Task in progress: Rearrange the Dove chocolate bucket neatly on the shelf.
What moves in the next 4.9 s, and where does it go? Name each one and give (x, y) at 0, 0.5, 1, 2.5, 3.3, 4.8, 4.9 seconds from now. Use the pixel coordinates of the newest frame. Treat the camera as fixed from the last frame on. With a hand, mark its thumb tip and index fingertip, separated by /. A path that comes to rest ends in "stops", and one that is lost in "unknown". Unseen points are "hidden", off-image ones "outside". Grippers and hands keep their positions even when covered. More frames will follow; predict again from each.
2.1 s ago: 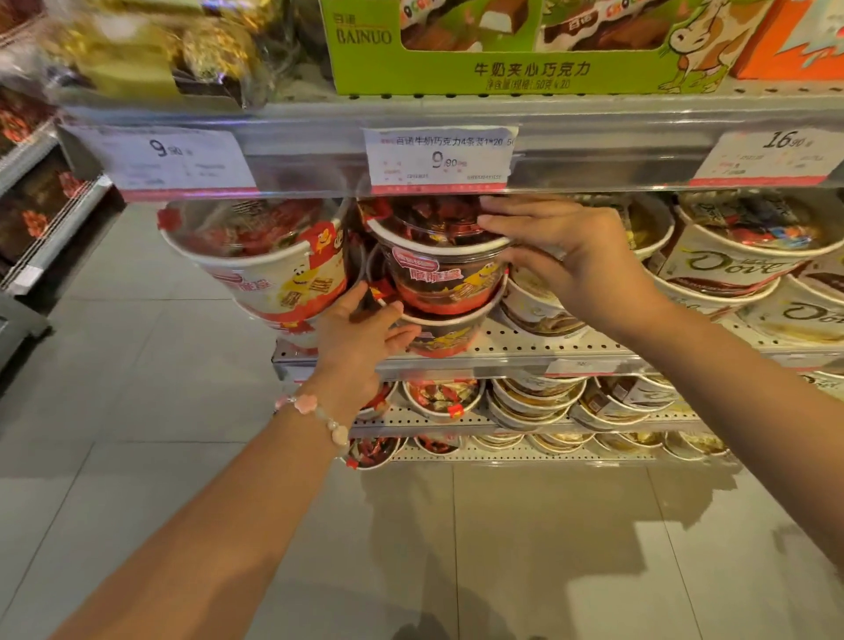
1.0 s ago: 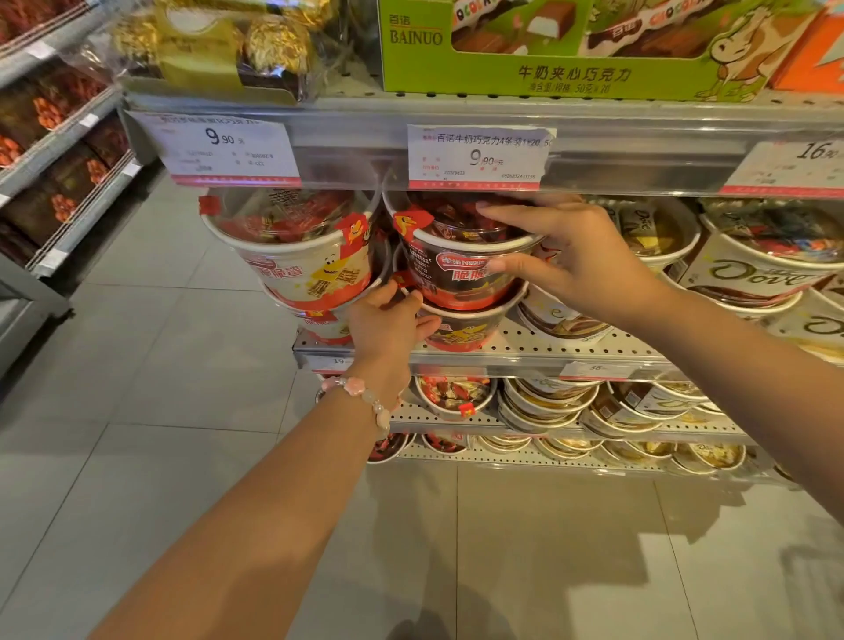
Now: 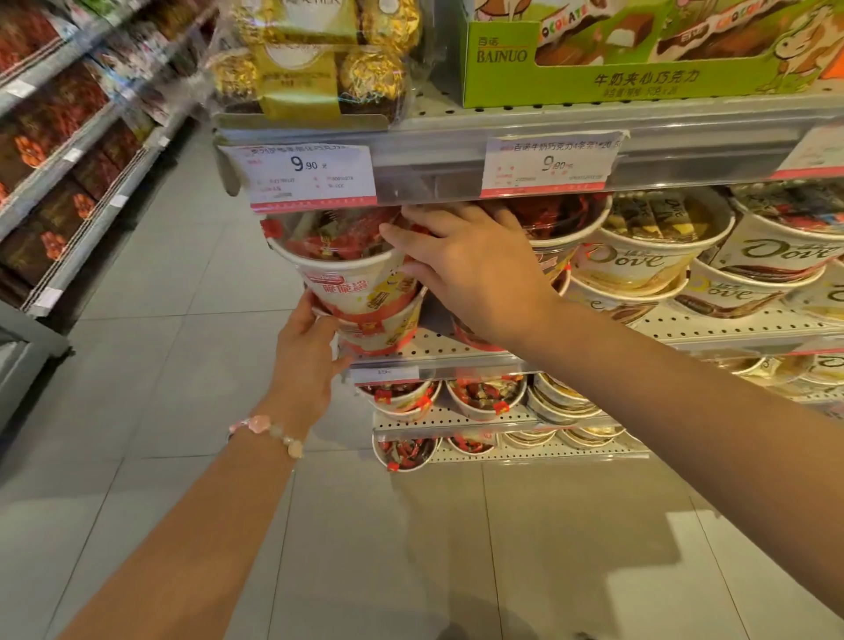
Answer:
cream and red Nestle wafer tub: (485, 393) (485, 393) (485, 393) (495, 373) (491, 386) (482, 365) (481, 364)
cream and red Nestle wafer tub: (398, 395) (398, 395) (398, 395) (398, 395) (398, 395) (393, 369) (395, 370)
left hand: (342, 317)/(339, 283) (338, 312)/(320, 287) (450, 414)/(425, 384) (513, 380)/(457, 352) (509, 379)/(493, 371) (389, 402)/(383, 364) (397, 401)/(389, 365)
right hand: (408, 261)/(388, 225) (422, 283)/(400, 229) (547, 396)/(543, 367) (531, 386)/(527, 369) (492, 437)/(527, 392) (502, 408)/(498, 373) (506, 407)/(496, 374)

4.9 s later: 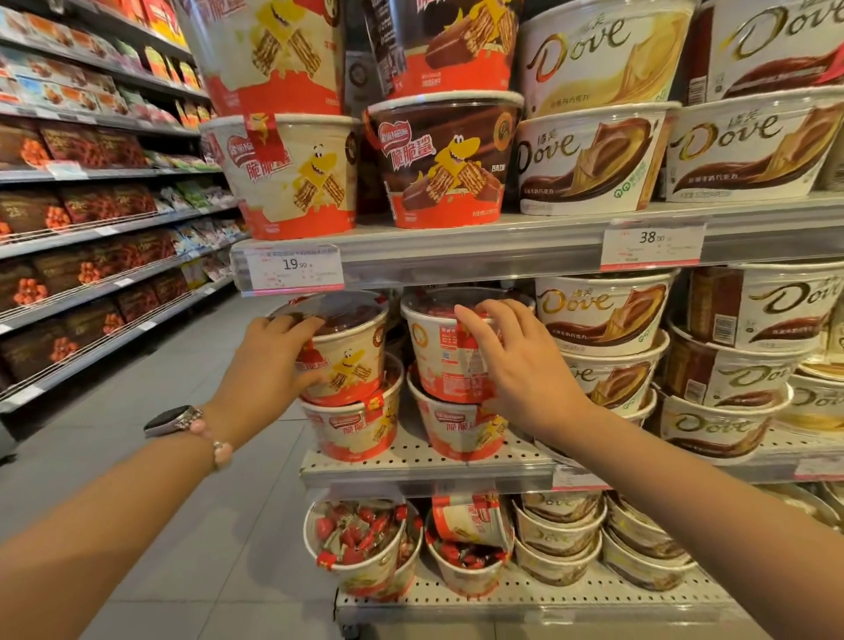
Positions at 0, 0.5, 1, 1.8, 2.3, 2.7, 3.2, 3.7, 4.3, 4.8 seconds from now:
cream and red Nestle wafer tub: (355, 540) (355, 540) (355, 540) (355, 540) (356, 540) (356, 540) (352, 539) (357, 534) (367, 529) (371, 525)
cream and red Nestle wafer tub: (470, 519) (470, 519) (470, 519) (470, 519) (466, 513) (465, 511) (446, 519) (465, 523) stops
left hand: (327, 376)/(320, 316) (347, 379)/(342, 325) (346, 371)/(339, 318) (324, 544)/(297, 556) (348, 541)/(338, 542) (350, 542)/(341, 542) (341, 538)/(334, 540) (343, 530)/(339, 536) (370, 541)/(346, 500) (370, 534)/(349, 492)
right hand: (490, 397)/(462, 311) (470, 373)/(466, 313) (469, 365)/(463, 309) (491, 537)/(499, 515) (428, 520)/(502, 494) (432, 527)/(487, 506) (438, 544)/(474, 484) (490, 569)/(452, 528) (480, 521)/(495, 498) (484, 514)/(497, 495)

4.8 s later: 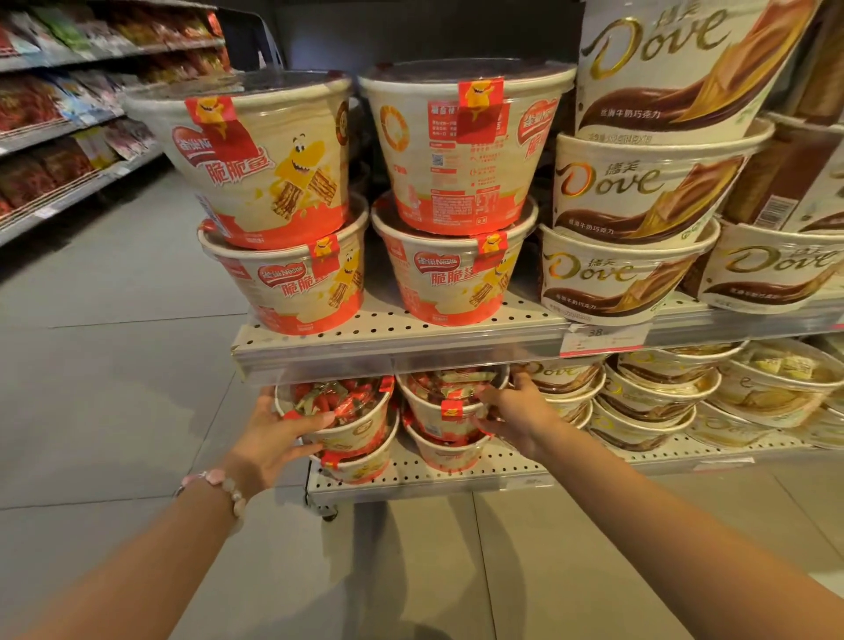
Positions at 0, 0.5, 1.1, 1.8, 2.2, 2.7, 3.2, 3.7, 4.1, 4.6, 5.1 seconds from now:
cream and red Nestle wafer tub: (336, 410) (341, 414) (397, 448) hidden hidden hidden hidden hidden hidden hidden hidden
left hand: (337, 421)/(307, 376) (338, 417)/(305, 399) (515, 416)/(489, 422) outside outside outside outside outside outside outside outside
right hand: (473, 390)/(486, 370) (492, 399)/(497, 381) (717, 393)/(696, 386) outside outside outside outside outside outside outside outside

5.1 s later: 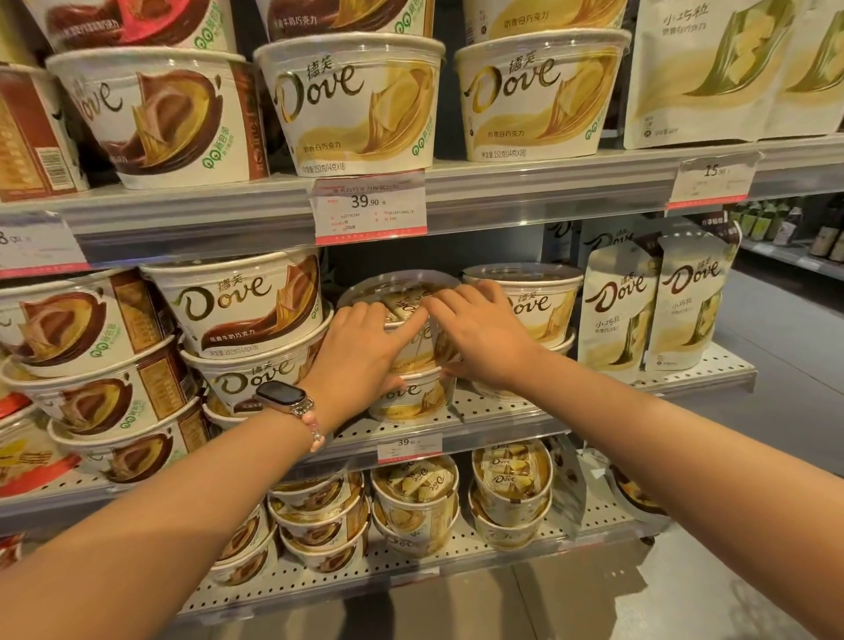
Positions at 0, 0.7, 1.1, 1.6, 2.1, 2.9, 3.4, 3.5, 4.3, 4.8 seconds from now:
Dove white chocolate tub: (531, 303) (512, 308) (511, 307) (519, 302) stops
left hand: (408, 378)/(422, 300) (398, 341)/(399, 308) (404, 344)/(412, 300) (436, 397)/(432, 365) (421, 522)/(433, 477) (439, 514)/(429, 490) (418, 511)/(433, 470) (416, 510)/(434, 470) (398, 507)/(434, 469) (488, 498)/(489, 458)
right hand: (436, 364)/(420, 299) (535, 317)/(510, 284) (532, 314)/(504, 282) (541, 376)/(532, 345) (521, 491)/(519, 470) (512, 505)/(499, 489) (526, 483)/(536, 498) (525, 492)/(519, 504) (542, 477)/(541, 490) (556, 473)/(537, 474)

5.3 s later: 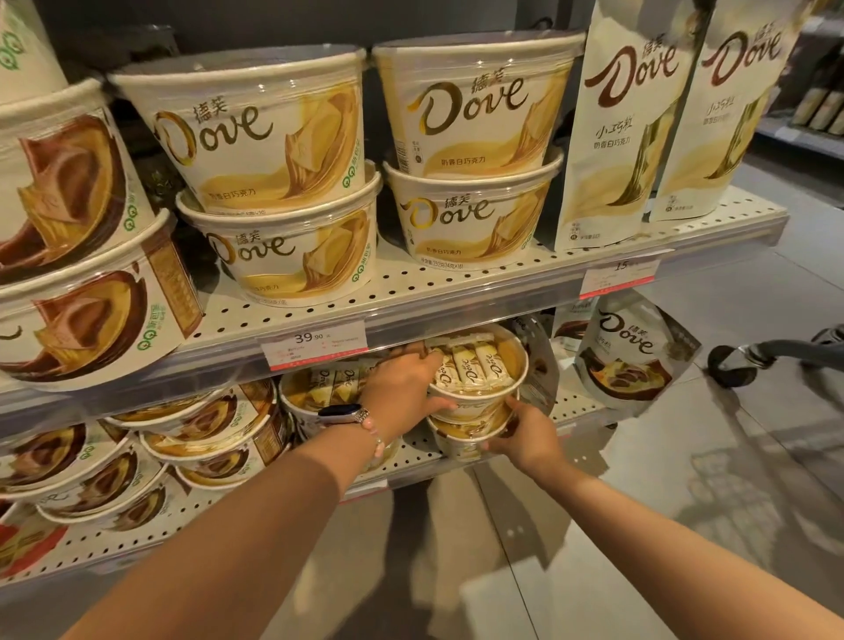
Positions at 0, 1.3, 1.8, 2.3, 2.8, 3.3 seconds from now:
Dove white chocolate tub: (323, 393) (323, 393) (352, 394) (353, 384) stops
left hand: (458, 401)/(440, 360) (446, 399)/(442, 372) (335, 448)/(341, 374) (356, 402)/(346, 364) (348, 405)/(345, 372) (350, 421)/(357, 369)
right hand: (480, 447)/(495, 404) (514, 378)/(515, 364) (477, 369)/(506, 333) (480, 369)/(500, 347) (481, 368)/(477, 375) (481, 372)/(467, 375)

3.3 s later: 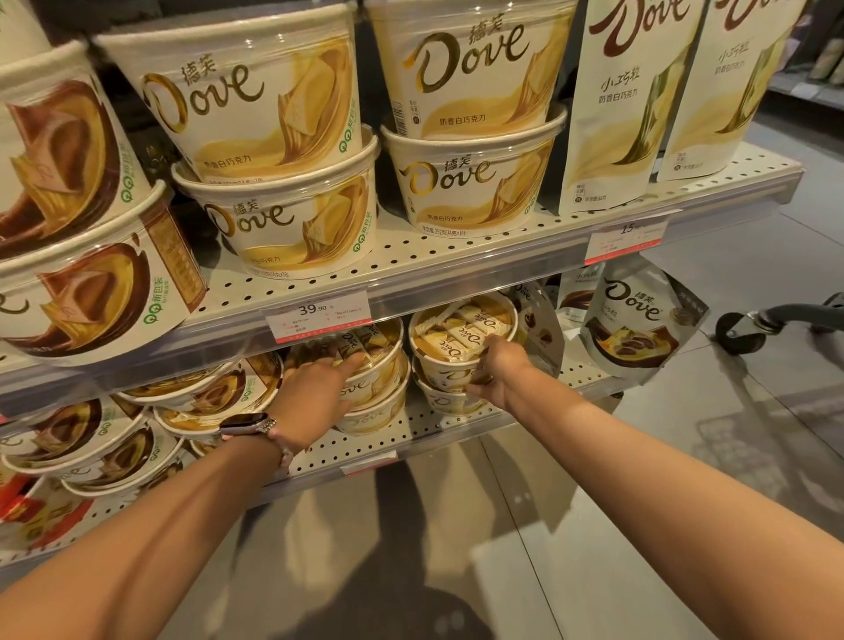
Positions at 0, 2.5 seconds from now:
Dove white chocolate tub: (462, 338) (464, 358)
white and brown Dove pouch: (638, 318) (621, 305)
white and brown Dove pouch: (538, 325) (575, 323)
left hand: (357, 393)/(363, 343) (559, 298)/(566, 280)
right hand: (486, 343)/(472, 347) (649, 263)/(638, 258)

